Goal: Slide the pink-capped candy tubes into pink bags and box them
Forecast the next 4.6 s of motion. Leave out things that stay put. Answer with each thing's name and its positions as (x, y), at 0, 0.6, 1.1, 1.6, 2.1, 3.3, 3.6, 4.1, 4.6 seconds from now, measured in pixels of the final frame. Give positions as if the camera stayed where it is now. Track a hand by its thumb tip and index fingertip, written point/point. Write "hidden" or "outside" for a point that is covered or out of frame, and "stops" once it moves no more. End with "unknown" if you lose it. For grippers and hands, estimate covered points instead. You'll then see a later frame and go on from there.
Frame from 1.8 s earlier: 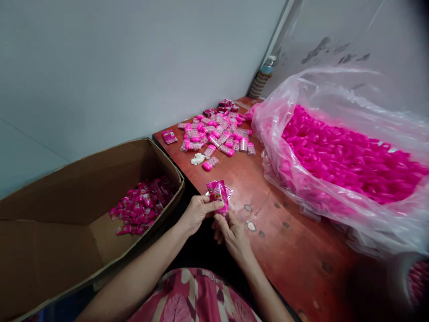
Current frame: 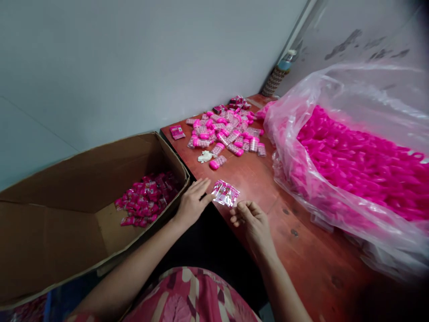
pink-capped candy tube: (218, 162) (218, 162) (218, 162) (218, 162) (218, 162) (216, 200) stops
small pink printed bag: hidden hidden hidden (221, 189) (212, 195) (201, 185) (202, 185) (202, 184) (206, 186)
left hand: (211, 194)/(211, 181) (222, 193)/(224, 188) (222, 195)/(225, 188) (225, 192)/(223, 178) (214, 192)/(214, 200) (201, 182)/(203, 185) (202, 181)/(204, 185) (200, 181)/(202, 184) (204, 181)/(208, 186)
right hand: (240, 204)/(239, 209) (242, 197)/(242, 195) (231, 188)/(236, 179) (239, 183)/(240, 178) (225, 166)/(224, 167) (214, 202)/(213, 206) (215, 201)/(214, 206) stops

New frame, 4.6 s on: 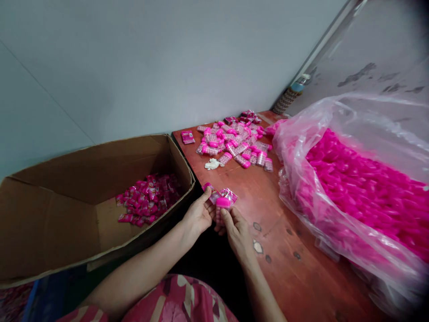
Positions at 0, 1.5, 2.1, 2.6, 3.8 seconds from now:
small pink printed bag: (211, 192) (219, 190) (222, 192) (221, 192) (217, 195)
left hand: (209, 188)/(213, 192) (226, 198)/(223, 208) (229, 203)/(226, 210) (228, 204)/(226, 212) (219, 200)/(222, 206)
right hand: (223, 210)/(220, 215) (224, 210)/(220, 215) (227, 211)/(223, 217) (226, 213)/(223, 219) (228, 218)/(229, 214)

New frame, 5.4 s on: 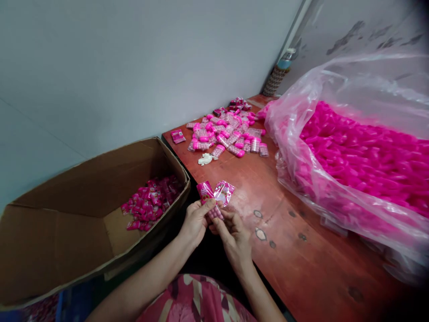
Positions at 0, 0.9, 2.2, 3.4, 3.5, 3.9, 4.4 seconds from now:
pink-capped candy tube: (236, 151) (236, 151) hidden (222, 200) (223, 200) (223, 200) (227, 200)
small pink printed bag: hidden (224, 192) (206, 186) (208, 184) (210, 184) (214, 181) (221, 185)
left hand: (216, 200)/(219, 205) (225, 199)/(225, 187) (208, 187)/(208, 191) (209, 184)/(211, 186) (212, 184)/(214, 187) (217, 187)/(221, 193) (228, 195)/(227, 203)
right hand: (217, 220)/(218, 213) (240, 208)/(239, 212) (237, 150)/(230, 150) (225, 205)/(222, 213) (225, 204)/(222, 211) (224, 204)/(221, 209) (227, 205)/(223, 212)

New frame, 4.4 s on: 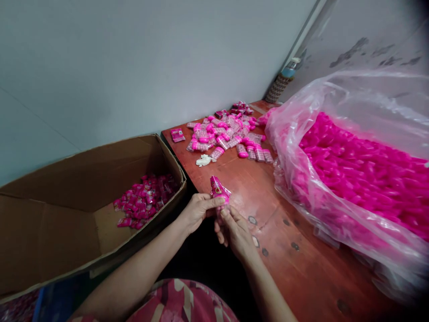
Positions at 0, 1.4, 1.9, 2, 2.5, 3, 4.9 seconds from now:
pink-capped candy tube: (223, 205) (220, 210) (216, 209) (215, 209) (173, 179) hidden hidden
small pink printed bag: (218, 189) (211, 191) (208, 192) (207, 192) (164, 177) hidden hidden
small pink printed bag: hidden hidden hidden hidden (219, 197) (220, 194) (210, 180)
left hand: (224, 199)/(222, 207) (216, 198)/(218, 206) (213, 198)/(214, 206) (213, 198)/(214, 207) (177, 183)/(184, 184) (222, 199)/(227, 192) (211, 181)/(211, 183)
right hand: (222, 209)/(217, 216) (223, 216)/(224, 215) (218, 218)/(220, 218) (218, 219)/(220, 218) (224, 214)/(227, 213) (233, 214)/(233, 220) (250, 175)/(250, 177)

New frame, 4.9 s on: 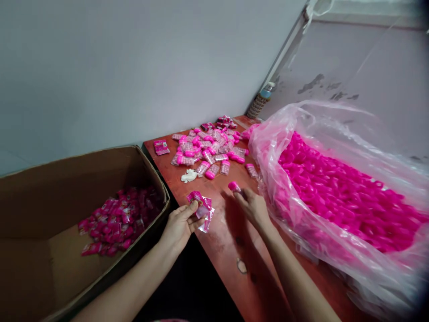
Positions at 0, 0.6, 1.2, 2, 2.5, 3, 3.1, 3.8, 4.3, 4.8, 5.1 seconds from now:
pink-capped candy tube: (236, 189) (221, 221) (212, 227) (231, 227) (216, 227) (214, 229) (214, 228) (215, 231) (205, 231) hidden hidden
small pink printed bag: (197, 202) (195, 207) (196, 207) (198, 208) (200, 210) (206, 211) (207, 209) (213, 216) (199, 219) hidden hidden
left hand: (198, 203)/(198, 205) (195, 207)/(196, 208) (197, 208)/(199, 210) (197, 207)/(198, 207) (202, 210)/(203, 211) (210, 216)/(210, 218) (211, 216)/(211, 223) (219, 227)/(216, 238) (197, 227)/(202, 234) (209, 214)/(211, 206) (209, 214)/(213, 206)
right hand: (237, 193)/(237, 194) (222, 226)/(221, 233) (212, 234)/(210, 238) (232, 236)/(233, 230) (213, 237)/(212, 242) (210, 238)/(208, 241) (210, 238)/(209, 240) (214, 235)/(210, 240) (213, 238)/(215, 234) (222, 233)/(220, 238) (221, 220)/(221, 216)

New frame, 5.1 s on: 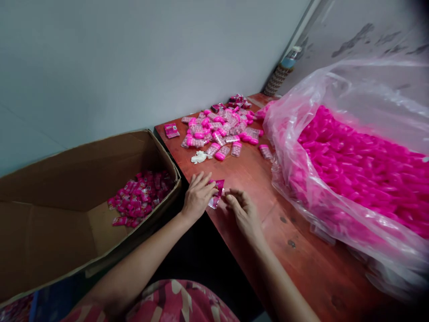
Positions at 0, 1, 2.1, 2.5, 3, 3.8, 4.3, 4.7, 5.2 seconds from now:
pink-capped candy tube: (265, 152) (265, 152) (230, 185) (219, 206) (218, 206) (222, 208) (215, 208) hidden hidden
small pink printed bag: (216, 192) (209, 187) (199, 182) (206, 187) (211, 186) (218, 189) (210, 193) hidden hidden
left hand: (217, 191)/(221, 184) (213, 186)/(212, 186) (199, 179)/(199, 183) (206, 184)/(207, 187) (213, 190)/(215, 192) (225, 199)/(222, 211) (213, 201)/(216, 209) (216, 196)/(213, 183) (228, 197)/(232, 187)
right hand: (229, 196)/(229, 192) (229, 178)/(227, 175) (232, 188)/(230, 197) (217, 212)/(215, 216) (216, 211)/(214, 216) (223, 207)/(217, 214) (220, 207)/(222, 205) (238, 202)/(236, 206) (235, 188)/(238, 184)

